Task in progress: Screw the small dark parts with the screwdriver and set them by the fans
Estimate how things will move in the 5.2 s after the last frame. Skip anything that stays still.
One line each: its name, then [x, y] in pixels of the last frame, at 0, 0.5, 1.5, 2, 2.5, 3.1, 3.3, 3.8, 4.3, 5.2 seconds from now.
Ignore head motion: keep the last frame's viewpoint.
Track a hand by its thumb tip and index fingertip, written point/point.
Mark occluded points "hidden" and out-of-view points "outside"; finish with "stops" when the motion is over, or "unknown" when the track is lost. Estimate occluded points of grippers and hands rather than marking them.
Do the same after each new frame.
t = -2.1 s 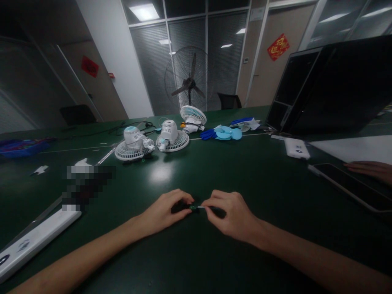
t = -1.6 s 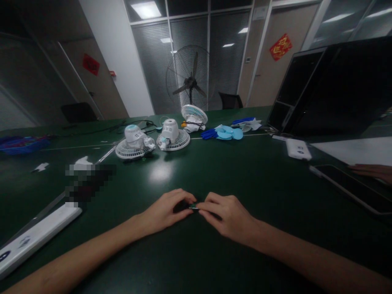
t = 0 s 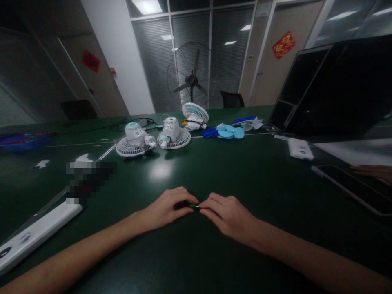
small black-handled screwdriver: [207, 209] [202, 209] [221, 188] [220, 190] [220, 190] [219, 191] [219, 191] [219, 192] [215, 195] [210, 207]
small dark part with green circuit board: [192, 206] [191, 207] [196, 206] [153, 167] [147, 165] [147, 166] [148, 166] [148, 166] [165, 178] [189, 201]
left hand: [193, 212]/[200, 204] [194, 214]/[200, 207] [193, 216]/[201, 211] [153, 170]/[155, 166] [145, 164]/[145, 162] [147, 162]/[146, 163] [146, 161]/[145, 160] [148, 164]/[147, 163] [165, 179]/[167, 177] [192, 207]/[194, 203]
right hand: [204, 212]/[199, 210] [203, 214]/[197, 210] [214, 186]/[210, 185] [213, 188]/[209, 188] [213, 189]/[209, 189] [213, 189]/[208, 189] [213, 189]/[209, 190] [212, 190]/[208, 190] [209, 195]/[205, 194] [204, 209]/[198, 206]

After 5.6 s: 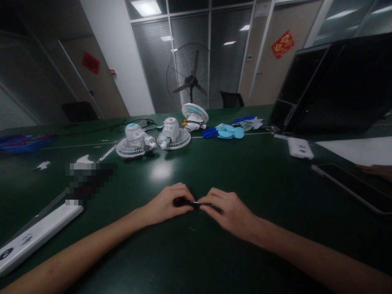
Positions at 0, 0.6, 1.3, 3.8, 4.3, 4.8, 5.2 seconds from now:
small black-handled screwdriver: [209, 206] [216, 196] [217, 198] hidden hidden hidden [226, 170]
small dark part with green circuit board: [190, 204] [190, 259] [152, 169] [148, 169] stops
left hand: [193, 211]/[196, 205] [186, 268]/[198, 264] [153, 172]/[153, 167] unknown
right hand: [203, 208]/[196, 204] [210, 196]/[205, 193] [211, 198]/[204, 194] unknown

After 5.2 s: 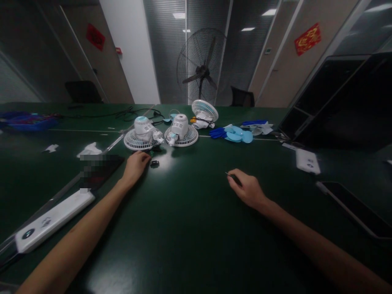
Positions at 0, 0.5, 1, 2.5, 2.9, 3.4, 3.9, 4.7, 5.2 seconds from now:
small black-handled screwdriver: [233, 177] [233, 177] [232, 178] [216, 201] [211, 202] [219, 195] stops
small dark part with green circuit board: [154, 164] [154, 164] [154, 164] [195, 198] [195, 200] [196, 198] [196, 198] [149, 161] [149, 162]
left hand: [150, 157]/[150, 159] [153, 156]/[153, 158] [153, 162]/[152, 160] [198, 204]/[198, 199] [197, 204]/[199, 200] [193, 204]/[199, 198] [193, 201]/[198, 197] [149, 163]/[149, 158] [146, 159]/[147, 157]
right hand: [231, 177]/[228, 178] [229, 179]/[227, 178] [228, 180]/[226, 178] [214, 205]/[209, 200] [210, 206]/[203, 200] [216, 199]/[211, 194] stops

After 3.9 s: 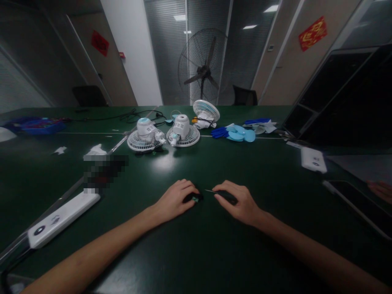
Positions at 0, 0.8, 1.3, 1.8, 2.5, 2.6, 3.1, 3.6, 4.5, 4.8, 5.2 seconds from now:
small dark part with green circuit board: [197, 198] [152, 161] [151, 162] [152, 160] [150, 159] [150, 160] [153, 162] stops
left hand: [195, 201]/[199, 197] [152, 163]/[152, 159] [149, 159]/[149, 157] [146, 158]/[150, 155] [147, 159]/[148, 159] [149, 160]/[149, 160] [151, 159]/[152, 158] [141, 155]/[144, 163] [154, 161]/[155, 161] stops

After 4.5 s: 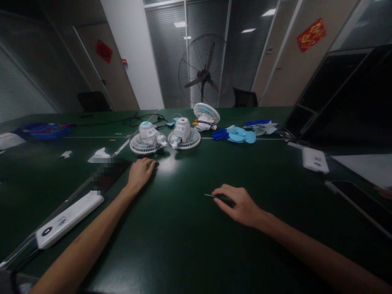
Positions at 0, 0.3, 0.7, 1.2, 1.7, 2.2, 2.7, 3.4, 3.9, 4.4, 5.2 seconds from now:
small black-handled screwdriver: [220, 198] [220, 197] [220, 198] [220, 198] [219, 198] [219, 199] [219, 198] [218, 197] [216, 202] [217, 202] [212, 202]
small dark part with green circuit board: [156, 164] [156, 164] [155, 164] [155, 164] [156, 163] [156, 163] [155, 163] [174, 175] [196, 198] [197, 199] [198, 201]
left hand: [156, 163]/[157, 163] [156, 163]/[157, 163] [157, 165]/[155, 162] [156, 165]/[153, 163] [153, 160]/[153, 159] [153, 160]/[152, 159] [154, 160]/[153, 161] [176, 177]/[177, 175] [197, 203]/[199, 198] [199, 205]/[201, 201] [201, 207]/[203, 202]

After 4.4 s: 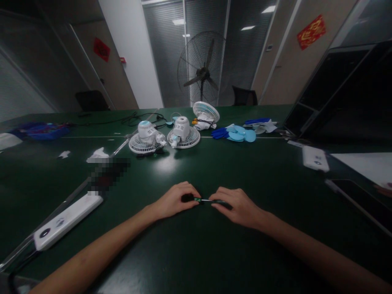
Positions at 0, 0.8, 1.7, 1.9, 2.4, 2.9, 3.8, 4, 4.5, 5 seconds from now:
small black-handled screwdriver: [217, 202] [212, 202] [219, 197] [219, 196] [218, 196] [218, 196] [216, 199] [216, 201] [216, 195] [220, 192]
small dark part with green circuit board: [197, 199] [198, 201] [159, 167] [153, 165] [153, 165] [153, 165] [185, 187] [195, 197] [199, 199] [202, 207]
left hand: [199, 205]/[201, 201] [201, 207]/[203, 202] [161, 169]/[162, 166] [152, 168]/[152, 161] [148, 168]/[148, 166] [149, 164]/[149, 162] [185, 191]/[188, 188] [195, 201]/[198, 198] [198, 205]/[200, 200] [200, 213]/[206, 208]
right hand: [215, 206]/[209, 201] [212, 205]/[206, 200] [216, 201]/[211, 195] [217, 201]/[211, 195] [217, 201]/[211, 196] [216, 201]/[211, 196] [215, 204]/[210, 198] [215, 205]/[210, 201] [214, 201]/[208, 195] [218, 196]/[213, 192]

